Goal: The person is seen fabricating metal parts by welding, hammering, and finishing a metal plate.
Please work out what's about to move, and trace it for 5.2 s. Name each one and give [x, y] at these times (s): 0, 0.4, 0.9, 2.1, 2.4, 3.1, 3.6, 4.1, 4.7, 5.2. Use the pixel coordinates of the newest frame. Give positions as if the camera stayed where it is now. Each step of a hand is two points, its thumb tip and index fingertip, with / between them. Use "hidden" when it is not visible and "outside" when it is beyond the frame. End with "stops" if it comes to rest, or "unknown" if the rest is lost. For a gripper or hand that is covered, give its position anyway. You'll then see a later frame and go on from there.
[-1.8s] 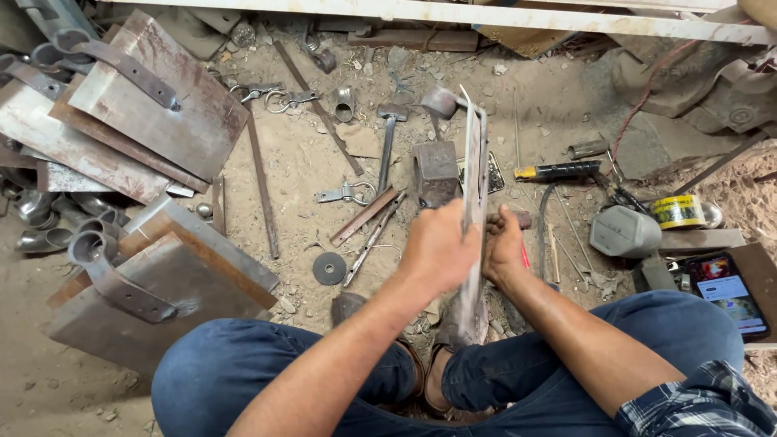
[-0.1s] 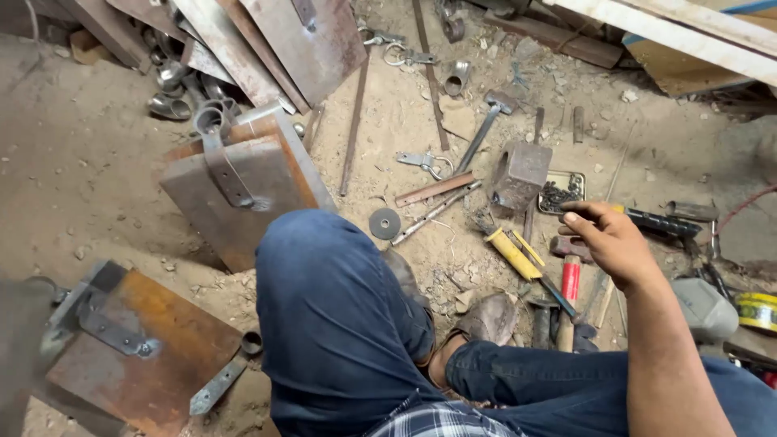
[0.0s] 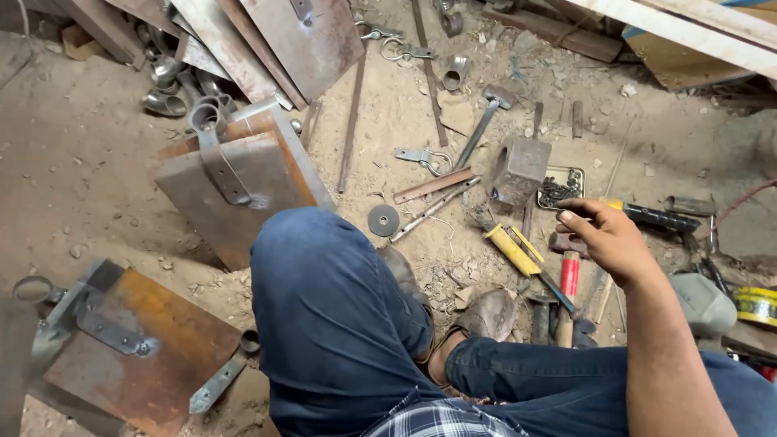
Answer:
steel hoe blade with ring socket: [225, 198] [225, 198] [225, 198] [233, 196] [240, 202] [215, 201] [357, 161] [518, 204] [544, 192] [495, 198]
right hand: [566, 219]/[558, 209] [555, 232]/[551, 219] [528, 247]/[527, 232] [524, 248]/[526, 233] [526, 248]/[531, 230] [538, 244]/[547, 218] [612, 194]/[699, 148] [598, 196]/[586, 210] [615, 197]/[595, 205] [584, 199]/[583, 205]

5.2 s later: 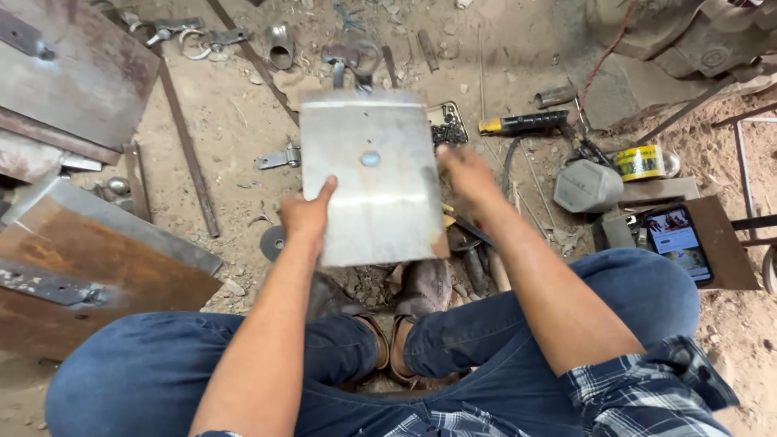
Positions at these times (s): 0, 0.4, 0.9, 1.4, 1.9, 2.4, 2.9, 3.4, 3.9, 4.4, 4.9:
steel hoe blade with ring socket: [370, 176] [333, 160] [364, 151] [368, 157] [369, 157] [373, 156] [376, 151] [371, 153] [376, 158] stops
left hand: [331, 183]/[323, 199] [293, 162]/[291, 191] [313, 157]/[311, 180] [342, 174]/[330, 176] [341, 174]/[335, 176] [344, 176]/[338, 177] [343, 171]/[334, 174] [337, 174]/[329, 175] [346, 180]/[341, 181] stops
right hand: [446, 148]/[451, 150] [527, 102]/[514, 105] [526, 132]/[519, 128] [491, 172]/[493, 162] [447, 202]/[453, 185] [471, 195]/[474, 176] [526, 204]/[531, 186] [504, 196]/[505, 175] [497, 202]/[500, 183] stops

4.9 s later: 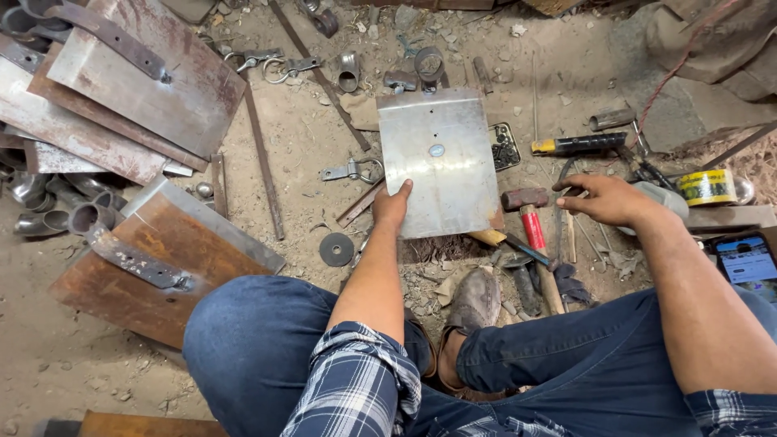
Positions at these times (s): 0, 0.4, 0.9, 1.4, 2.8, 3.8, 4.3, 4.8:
steel hoe blade with ring socket: [437, 163] [438, 159] [437, 160] [438, 163] [439, 163] [441, 162] [408, 136] [326, 131]
left hand: [411, 183]/[403, 185] [411, 180]/[405, 182] [411, 182]/[406, 185] [412, 183]/[405, 186] [409, 180]/[393, 179] [405, 176]/[398, 193] [364, 157]/[372, 181] [296, 169]/[324, 188]
right hand: [560, 204]/[562, 185] [561, 200]/[561, 183] [560, 203]/[562, 187] [609, 145]/[630, 159] [566, 208]/[568, 181] [566, 210]/[568, 181] [579, 201]/[577, 163] [578, 190]/[574, 157]

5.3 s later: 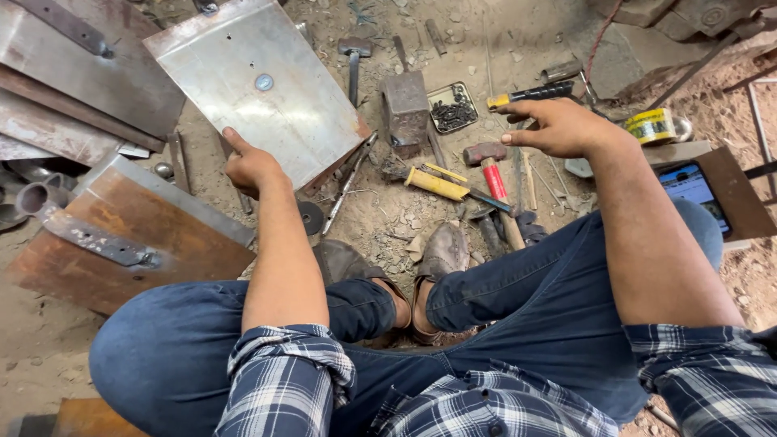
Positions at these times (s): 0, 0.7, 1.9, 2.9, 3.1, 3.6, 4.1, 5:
steel hoe blade with ring socket: [263, 92] [373, 128] [381, 134] stops
blue steel chisel: [488, 200] [467, 206] [416, 148] [388, 123] [399, 109] [390, 118] [408, 104] [414, 69]
left hand: [224, 128]/[261, 145] [314, 131]/[323, 150] [357, 151]/[346, 159] stops
right hand: [504, 139]/[503, 105] [491, 244]/[473, 218] [427, 173]/[423, 137] [400, 133]/[397, 98] [402, 126]/[403, 94] [399, 135]/[399, 110] [418, 115]/[427, 101] [423, 62]/[439, 38]

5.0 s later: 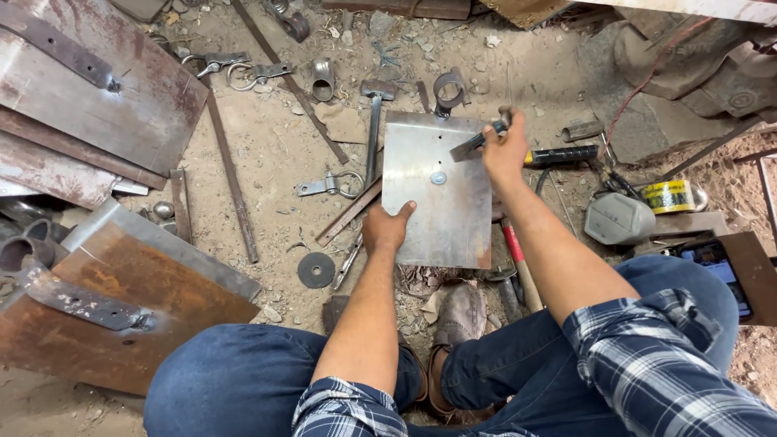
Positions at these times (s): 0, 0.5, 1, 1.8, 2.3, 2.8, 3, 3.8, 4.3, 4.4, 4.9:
blue steel chisel: [478, 140] [486, 131] [471, 128] [447, 141] [442, 131] [447, 137] [449, 137] [452, 134] [446, 143] [448, 128] [448, 199]
right hand: [483, 131]/[498, 111] [476, 132]/[503, 103] [463, 136]/[476, 100] [443, 148]/[439, 114] [437, 142]/[434, 107] [443, 136]/[445, 102] [448, 134]/[450, 98] [450, 133]/[453, 96] [443, 138]/[443, 100] [444, 139]/[444, 103] [448, 207]/[448, 194]

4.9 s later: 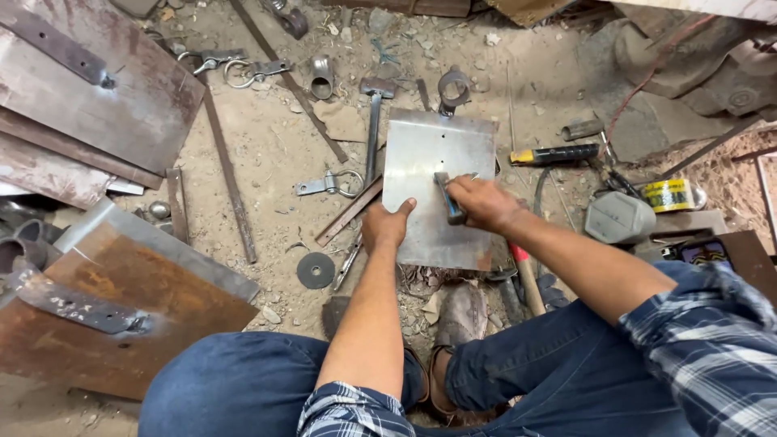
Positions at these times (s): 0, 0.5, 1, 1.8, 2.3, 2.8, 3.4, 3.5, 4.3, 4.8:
blue steel chisel: [449, 199] [441, 173] [439, 172] [449, 157] [487, 130] [476, 136] [482, 132] stops
right hand: [449, 207]/[450, 194] [450, 165]/[440, 163] [450, 172]/[439, 158] [449, 162]/[439, 151] [476, 137]/[494, 116] [477, 133]/[506, 117] [481, 129]/[512, 109] stops

